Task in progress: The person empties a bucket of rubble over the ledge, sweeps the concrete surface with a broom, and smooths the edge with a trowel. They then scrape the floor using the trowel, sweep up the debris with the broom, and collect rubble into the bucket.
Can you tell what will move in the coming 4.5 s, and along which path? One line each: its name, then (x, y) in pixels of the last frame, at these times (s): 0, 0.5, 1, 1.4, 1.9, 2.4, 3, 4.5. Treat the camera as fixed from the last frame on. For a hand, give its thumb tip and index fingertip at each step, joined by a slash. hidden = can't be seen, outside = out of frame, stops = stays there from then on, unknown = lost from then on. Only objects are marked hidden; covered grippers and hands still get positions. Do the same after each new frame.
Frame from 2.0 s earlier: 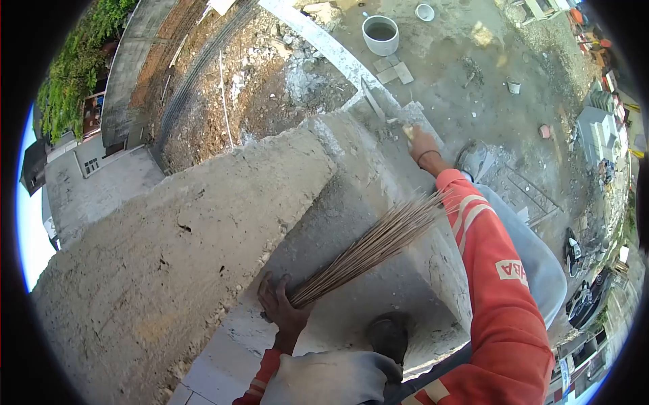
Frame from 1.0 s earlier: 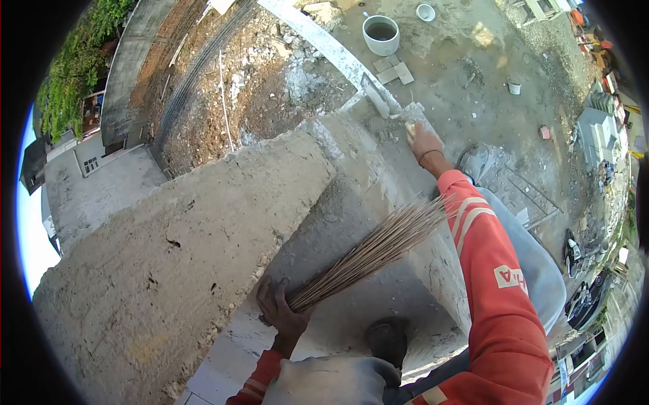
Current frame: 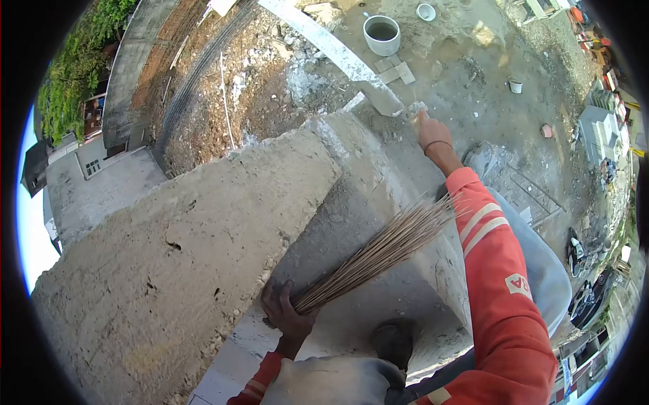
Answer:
metal trowel with wooden handle: (388, 103) (383, 111) (379, 110) (384, 111) (373, 111) (367, 90) (419, 51) (381, 105)
right hand: (421, 129)/(428, 115) (409, 141)/(414, 128) (406, 144)/(407, 127) (403, 137)/(406, 120) (403, 140)/(409, 123) (400, 129)/(409, 114) (402, 107)/(420, 87) (411, 134)/(416, 119)

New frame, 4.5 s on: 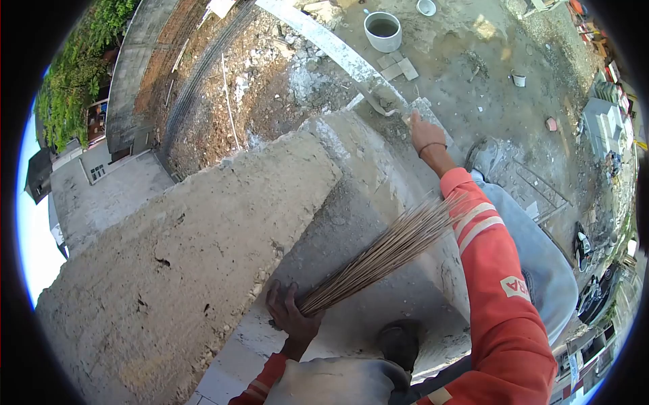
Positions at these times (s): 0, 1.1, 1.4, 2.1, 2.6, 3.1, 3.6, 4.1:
metal trowel with wooden handle: (383, 102) (361, 73) (383, 104) (388, 92) (390, 117) (380, 116) (372, 98) (413, 63)
right hand: (414, 131)/(419, 116) (401, 122)/(408, 104) (407, 132)/(413, 116) (410, 133)/(419, 115) (413, 146)/(418, 129) (410, 144)/(417, 129) (408, 149)/(414, 132) (412, 135)/(419, 118)

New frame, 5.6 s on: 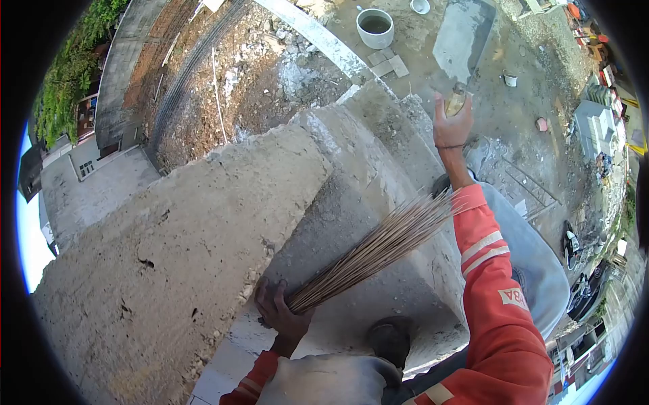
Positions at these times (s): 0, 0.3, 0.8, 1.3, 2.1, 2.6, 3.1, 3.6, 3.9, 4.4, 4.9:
metal trowel with wooden handle: (462, 49) (384, 76) (383, 106) (421, 92) (401, 94) (457, 59) (397, 86) (394, 76) (392, 77) (384, 54) (387, 53)
right hand: (436, 102)/(453, 91) (402, 130)/(411, 116) (411, 130)/(418, 117) (407, 128)/(414, 115) (419, 123)/(430, 117) (409, 113)/(417, 113) (401, 136)/(415, 127) (398, 134)/(407, 124) (397, 132)/(405, 119) (412, 104)/(426, 89) (398, 106)/(407, 96)

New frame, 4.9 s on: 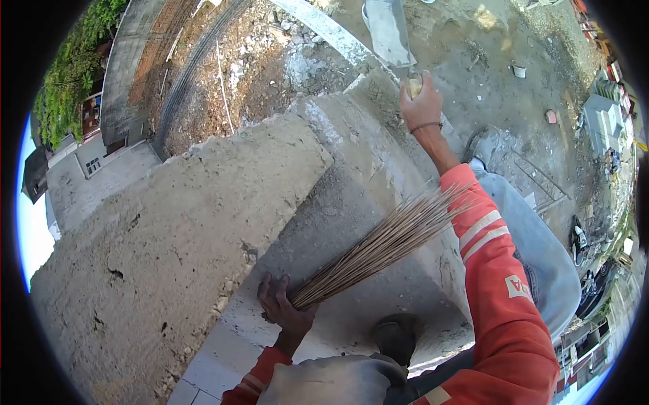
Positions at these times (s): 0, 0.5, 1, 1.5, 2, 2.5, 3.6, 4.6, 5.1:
metal trowel with wooden handle: (391, 38) (372, 104) (410, 58) (397, 84) (394, 90) (397, 94) (427, 120) (555, 384) hidden
stick broom: (367, 251) (367, 251) (370, 251) (368, 251) (371, 252) (371, 252) (369, 247) (356, 280) (368, 310)
left hand: (322, 297)/(285, 279) (321, 298)/(285, 279) (322, 299)/(285, 279) (321, 298)/(284, 279) (321, 298)/(284, 279) (321, 298)/(285, 281) (321, 298)/(286, 280) (332, 313)/(303, 302) (387, 318)/(373, 308)
right hand: (404, 93)/(414, 83) (405, 117)/(410, 104) (413, 119)/(420, 108) (428, 112)/(434, 98) (425, 115)/(428, 104) (428, 125)/(434, 111) (460, 144)/(459, 130) (513, 397)/(519, 397) outside

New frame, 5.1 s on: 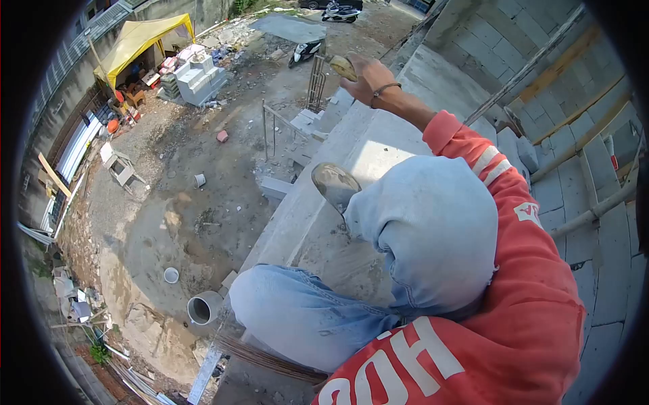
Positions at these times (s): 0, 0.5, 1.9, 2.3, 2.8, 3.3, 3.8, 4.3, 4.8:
metal trowel with wooden handle: (297, 33) (257, 131) outside outside outside outside (469, 7) (484, 18) (508, 14)
stick broom: (269, 361) (223, 333) outside (452, 14) (519, 45) (528, 62) (511, 83) (512, 94) (505, 19)
mortar-stained bucket: hidden hidden (513, 125) (513, 125) (513, 125) (513, 125) (513, 125) (506, 112) (489, 26)
left hand: (284, 343)/(270, 358) (268, 335)/(252, 350) outside outside outside outside (472, 3)/(473, 1) (490, 15)/(490, 17) (510, 13)/(511, 15)
right hand: (342, 83)/(351, 66) (317, 133)/(314, 120) unknown

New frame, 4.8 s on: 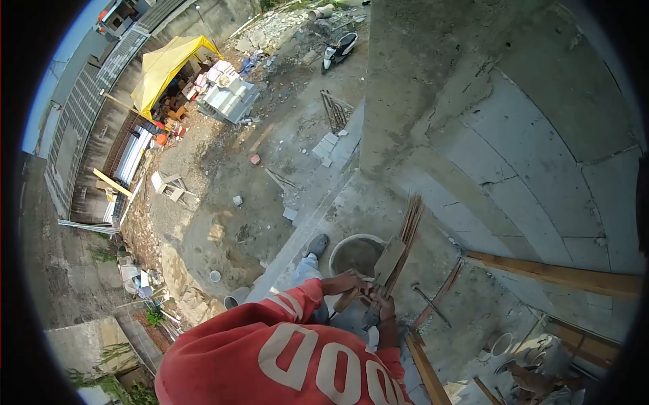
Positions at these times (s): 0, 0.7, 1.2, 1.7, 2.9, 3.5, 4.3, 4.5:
metal trowel with wooden handle: (383, 267) (274, 200) (252, 255) (255, 253) (433, 270) (515, 325) (513, 344) (507, 364)
stick broom: (404, 246) hidden hidden hidden (443, 361) (476, 385) (422, 394) (429, 399)
mortar-stained bucket: (358, 260) (275, 207) (234, 263) (230, 265) (412, 272) (515, 300) (501, 345) (497, 362)
left hand: (369, 284)/(365, 290) (265, 223)/(269, 225) (240, 279)/(240, 278) (244, 271)/(245, 274) (419, 283)/(418, 285) (513, 318)/(512, 318) (515, 342)/(513, 340) (509, 363)/(507, 362)

